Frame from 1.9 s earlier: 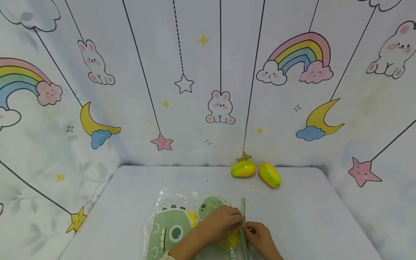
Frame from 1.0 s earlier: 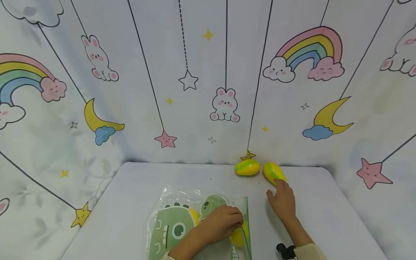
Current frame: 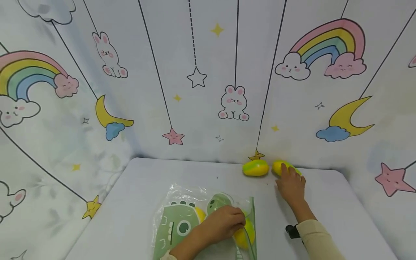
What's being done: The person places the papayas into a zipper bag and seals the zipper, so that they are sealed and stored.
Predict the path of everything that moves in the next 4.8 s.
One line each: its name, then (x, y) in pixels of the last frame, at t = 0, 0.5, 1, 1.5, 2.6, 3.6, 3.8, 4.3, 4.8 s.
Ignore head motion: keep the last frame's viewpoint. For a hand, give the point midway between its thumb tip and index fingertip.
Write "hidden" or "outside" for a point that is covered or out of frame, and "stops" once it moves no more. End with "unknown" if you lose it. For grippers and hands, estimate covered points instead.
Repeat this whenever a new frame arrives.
yellow-green papaya: (285, 170) (280, 173) (285, 184) (289, 195) (297, 203) (277, 223) (269, 228) (260, 234) (256, 232)
right hand: (282, 175) (282, 172) (286, 183) (292, 192) (301, 198) (280, 217) (273, 221) (261, 228) (260, 222)

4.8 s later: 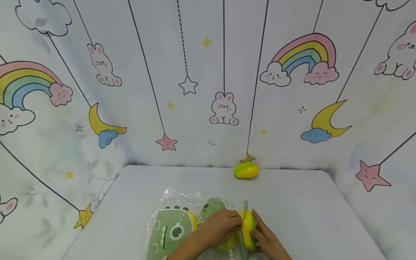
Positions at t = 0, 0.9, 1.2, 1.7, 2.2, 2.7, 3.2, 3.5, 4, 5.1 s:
yellow-green papaya: (248, 230) (235, 225) stops
yellow-green papaya: (246, 170) (246, 170) (246, 170) (246, 170) (246, 170) (246, 170) (246, 171) (247, 169) (246, 170) (266, 179)
right hand: (252, 221) (247, 232) (247, 235) (260, 205) (254, 187) (248, 177) (250, 176) (243, 175) (247, 171) (269, 178)

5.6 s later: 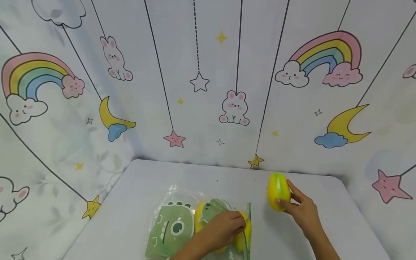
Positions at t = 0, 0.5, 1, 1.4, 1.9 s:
yellow-green papaya: (279, 191) (265, 227) (258, 236) (255, 237) (252, 235)
right hand: (284, 191) (270, 225) (263, 235) (259, 234) (254, 230)

